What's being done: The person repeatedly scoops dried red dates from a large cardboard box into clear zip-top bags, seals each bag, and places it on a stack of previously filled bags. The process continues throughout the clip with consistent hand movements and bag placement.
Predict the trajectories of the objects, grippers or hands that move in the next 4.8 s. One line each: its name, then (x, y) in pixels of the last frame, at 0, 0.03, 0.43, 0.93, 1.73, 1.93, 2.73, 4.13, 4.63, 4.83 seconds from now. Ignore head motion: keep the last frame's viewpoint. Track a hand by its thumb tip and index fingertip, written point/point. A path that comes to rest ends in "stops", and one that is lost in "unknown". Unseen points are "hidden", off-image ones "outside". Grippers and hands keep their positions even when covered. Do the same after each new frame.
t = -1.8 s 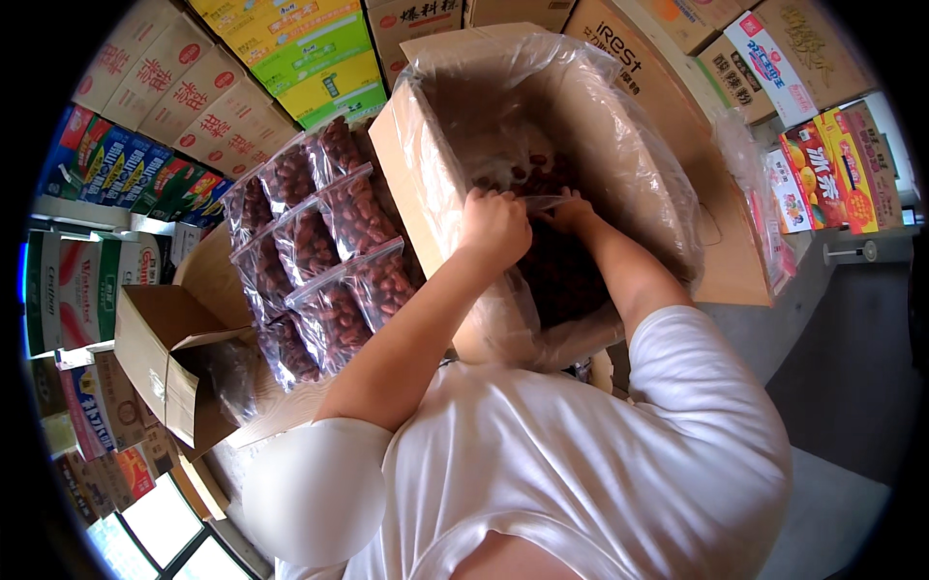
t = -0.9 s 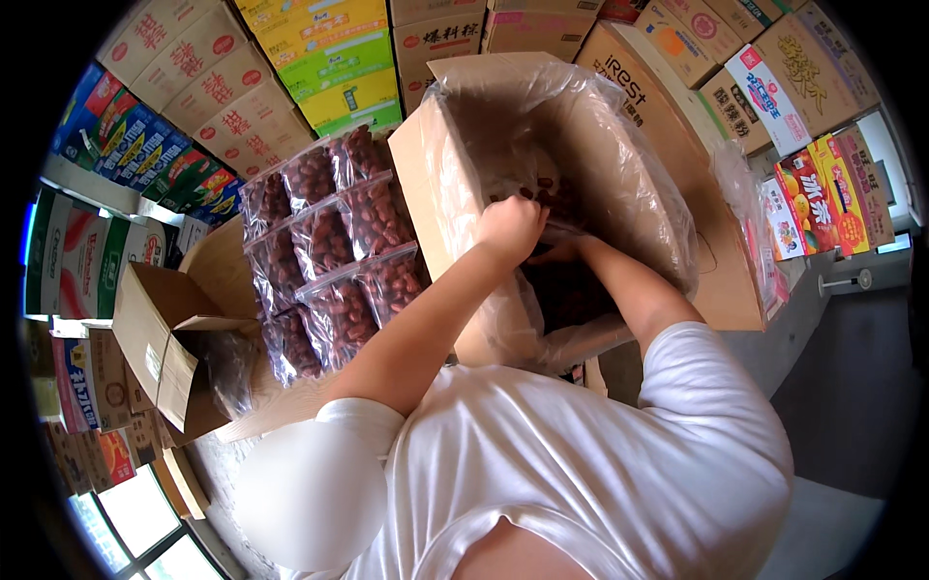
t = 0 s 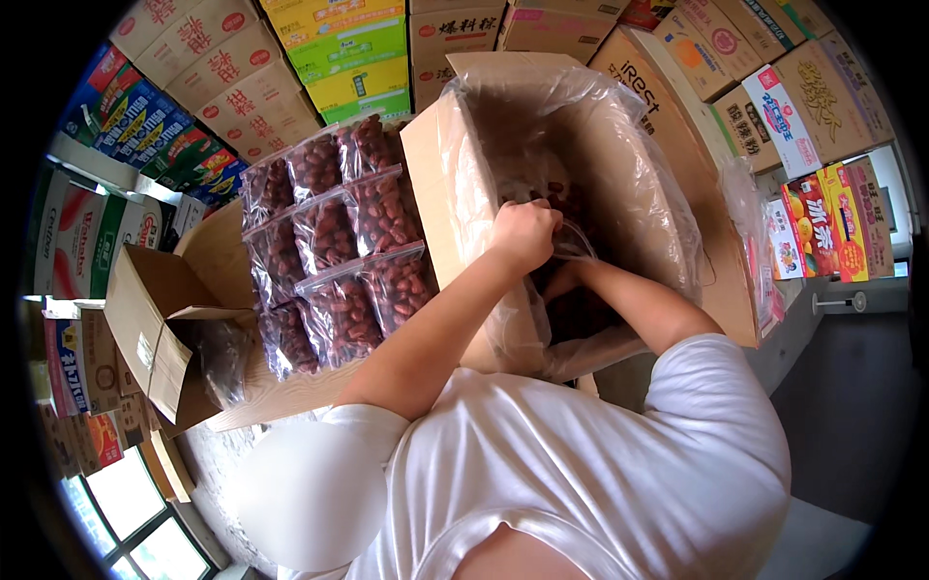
clear zip-top bag: (568, 242) (568, 243) (569, 244) (569, 247) (565, 244) (568, 245) (552, 233) (553, 221) stops
handful of red dates: hidden hidden hidden hidden hidden hidden (592, 222) (570, 217) hidden hidden
left hand: (539, 234)/(552, 230) (540, 233)/(552, 230) (537, 235)/(547, 232) (536, 237)/(548, 233) (533, 236)/(545, 231) (532, 236)/(544, 231) (538, 237)/(545, 214) (542, 224)/(541, 199) stops
right hand: (540, 308)/(528, 262) (539, 309)/(528, 267) (539, 328)/(532, 310) (546, 322)/(540, 309) (567, 340)/(556, 324) (571, 339)/(554, 312) (603, 214)/(589, 210) (584, 192)/(562, 182) (577, 197)/(552, 198) (584, 190)/(574, 196)

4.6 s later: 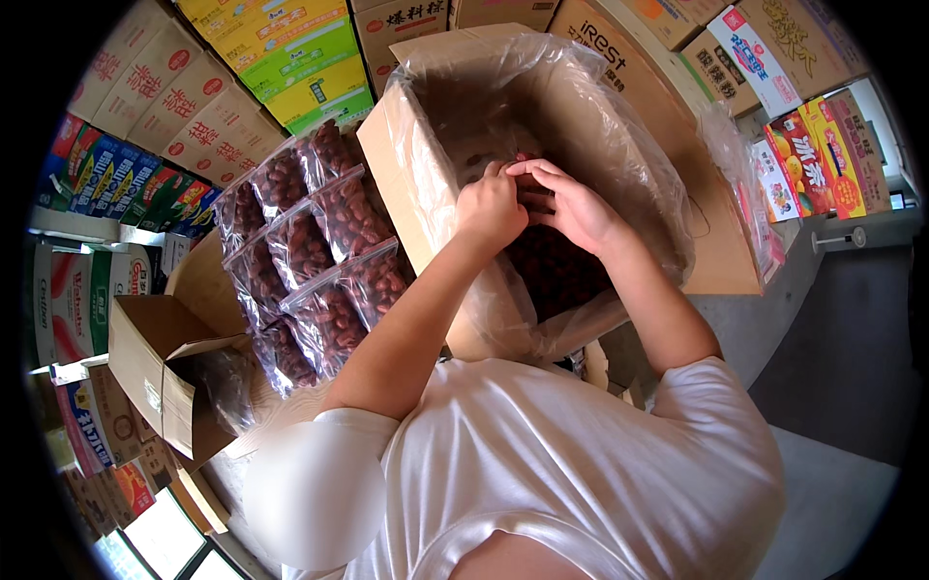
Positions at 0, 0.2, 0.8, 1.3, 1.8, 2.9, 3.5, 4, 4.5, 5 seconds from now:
clear zip-top bag: (525, 196) (523, 192) (513, 180) (516, 182) (520, 183) (520, 184) (526, 187) (525, 191) stops
handful of red dates: hidden hidden hidden hidden hidden hidden hidden (566, 213) (540, 184) hidden
left hand: (511, 201)/(508, 175) (507, 199)/(505, 172) (496, 199)/(492, 155) (496, 198)/(496, 157) (498, 199)/(498, 161) (501, 198)/(500, 165) (503, 201)/(505, 166) (505, 210)/(503, 168) (510, 210)/(504, 160) (505, 202)/(499, 158)
right hand: (541, 166)/(516, 171) (550, 157)/(541, 165) (498, 229)/(509, 199) (484, 249)/(483, 229) (486, 266)/(476, 256) (504, 283)/(506, 263) (518, 276)/(523, 277) (569, 173)/(538, 197) (543, 148)/(523, 163) (547, 155)/(529, 172)

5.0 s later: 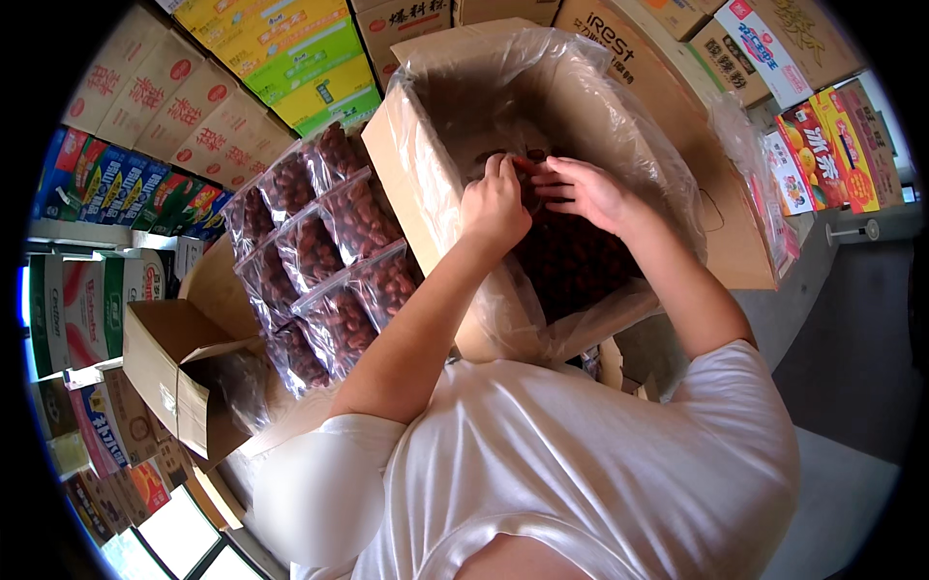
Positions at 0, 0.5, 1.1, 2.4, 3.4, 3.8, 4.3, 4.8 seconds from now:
handful of red dates: hidden hidden hidden hidden hidden hidden (559, 190) (538, 179)
right hand: (553, 153)/(536, 170) (536, 238)/(541, 218) (534, 255)/(545, 228) (520, 274)/(518, 261) (574, 289)/(531, 295) (539, 278)/(530, 274) (562, 161)/(537, 170) (539, 154)/(520, 150)

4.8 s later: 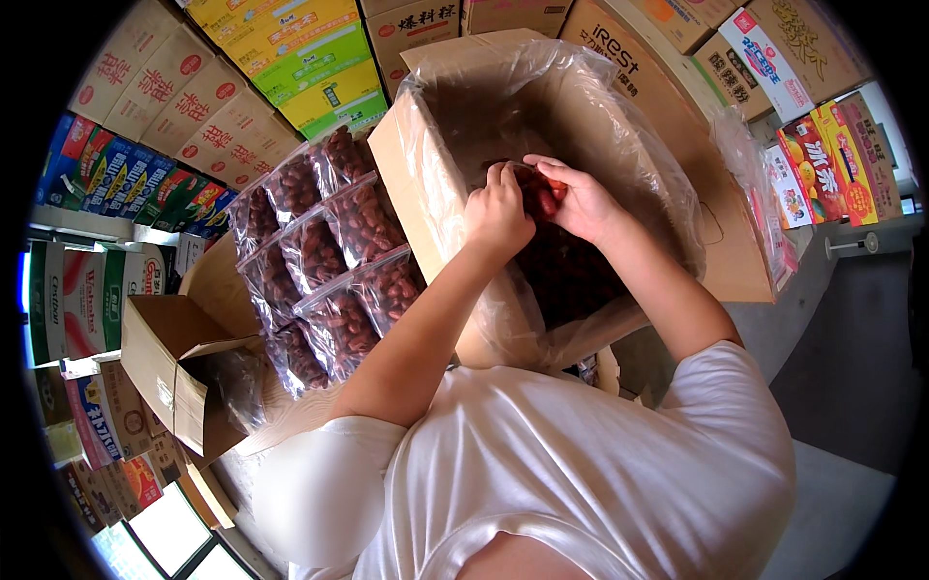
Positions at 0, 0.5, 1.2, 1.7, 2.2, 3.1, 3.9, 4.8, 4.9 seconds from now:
clear zip-top bag: (528, 196) (525, 193) (524, 194) (523, 196) (531, 202) (526, 200) (527, 194) (545, 150) (516, 151)
handful of red dates: hidden hidden hidden hidden hidden (571, 210) (544, 201) hidden hidden
left hand: (518, 209)/(505, 164) (511, 205)/(502, 164) (506, 205)/(499, 163) (503, 206)/(499, 166) (503, 207)/(511, 176) (511, 213)/(510, 168) (512, 203)/(516, 164) (460, 127)/(496, 76) (440, 125)/(470, 74)
right hand: (543, 165)/(524, 161) (546, 154)/(533, 162) (493, 251)/(491, 241) (506, 280)/(503, 263) (539, 322)/(531, 317) (567, 229)/(551, 206) (543, 181)/(523, 166) (604, 104)/(605, 118) (575, 114)/(580, 127)

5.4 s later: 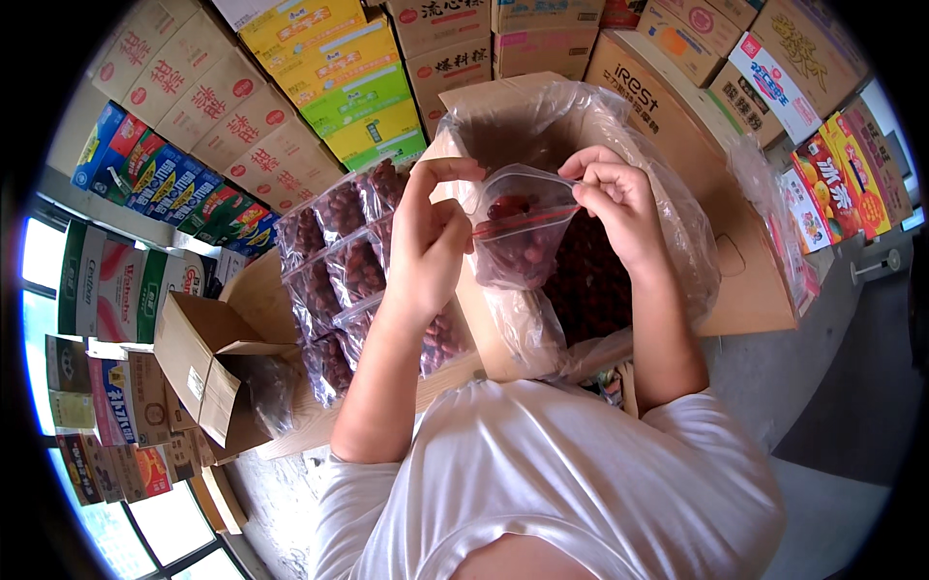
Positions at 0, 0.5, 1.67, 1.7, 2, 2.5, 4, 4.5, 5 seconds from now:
clear zip-top bag: (521, 232) (531, 224) (470, 198) (468, 198) (448, 203) (429, 199) (428, 195) (433, 196) (432, 203)
left hand: (462, 220)/(473, 168) (479, 228)/(452, 176) (505, 271)/(461, 202) (505, 271)/(461, 202) (500, 263)/(462, 204) (482, 248)/(443, 201) (482, 240)/(439, 195) (491, 243)/(445, 200) (484, 252)/(443, 204)
right hand: (573, 190)/(586, 202) (518, 280)/(517, 204) (510, 273)/(510, 229) (511, 273)/(512, 231) (513, 268)/(518, 229) (522, 250)/(532, 225) (524, 239)/(528, 214) (520, 236)/(523, 204) (539, 257)/(536, 239)

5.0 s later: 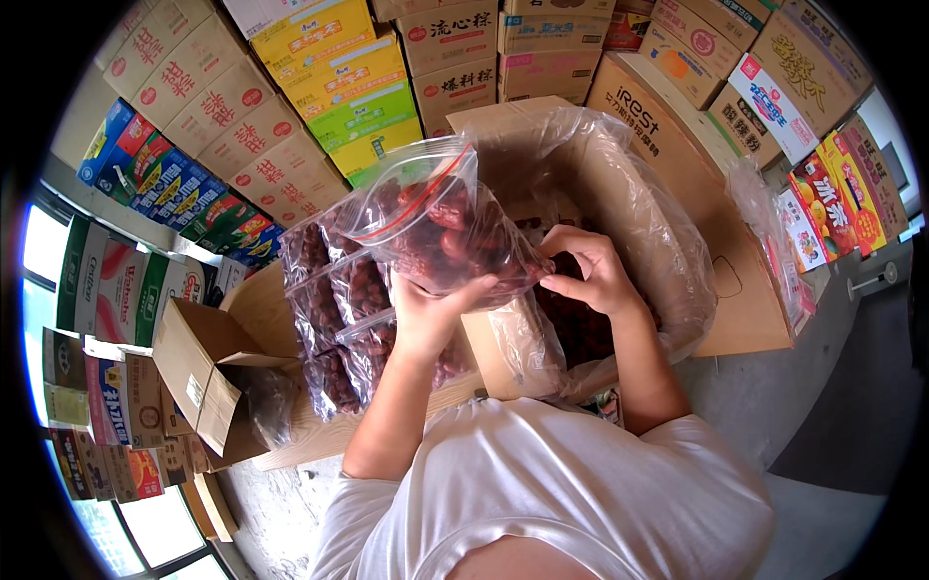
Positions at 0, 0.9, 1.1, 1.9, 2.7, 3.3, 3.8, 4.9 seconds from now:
clear zip-top bag: (443, 229) (483, 235) (487, 240) (520, 257) (514, 267) stops
left hand: (492, 279)/(453, 231) (512, 295)/(484, 234) (516, 298)/(484, 231) (529, 307)/(496, 218) (535, 301)/(503, 228) (532, 298)/(502, 226) (532, 310)/(489, 225) (531, 313)/(496, 235)
right hand: (543, 284)/(541, 267) (516, 306)/(514, 249) (520, 304)/(521, 241) (517, 295)/(522, 232) (573, 247)/(576, 241) (561, 257)/(563, 248) (533, 299)/(535, 284) (557, 322)/(560, 293)

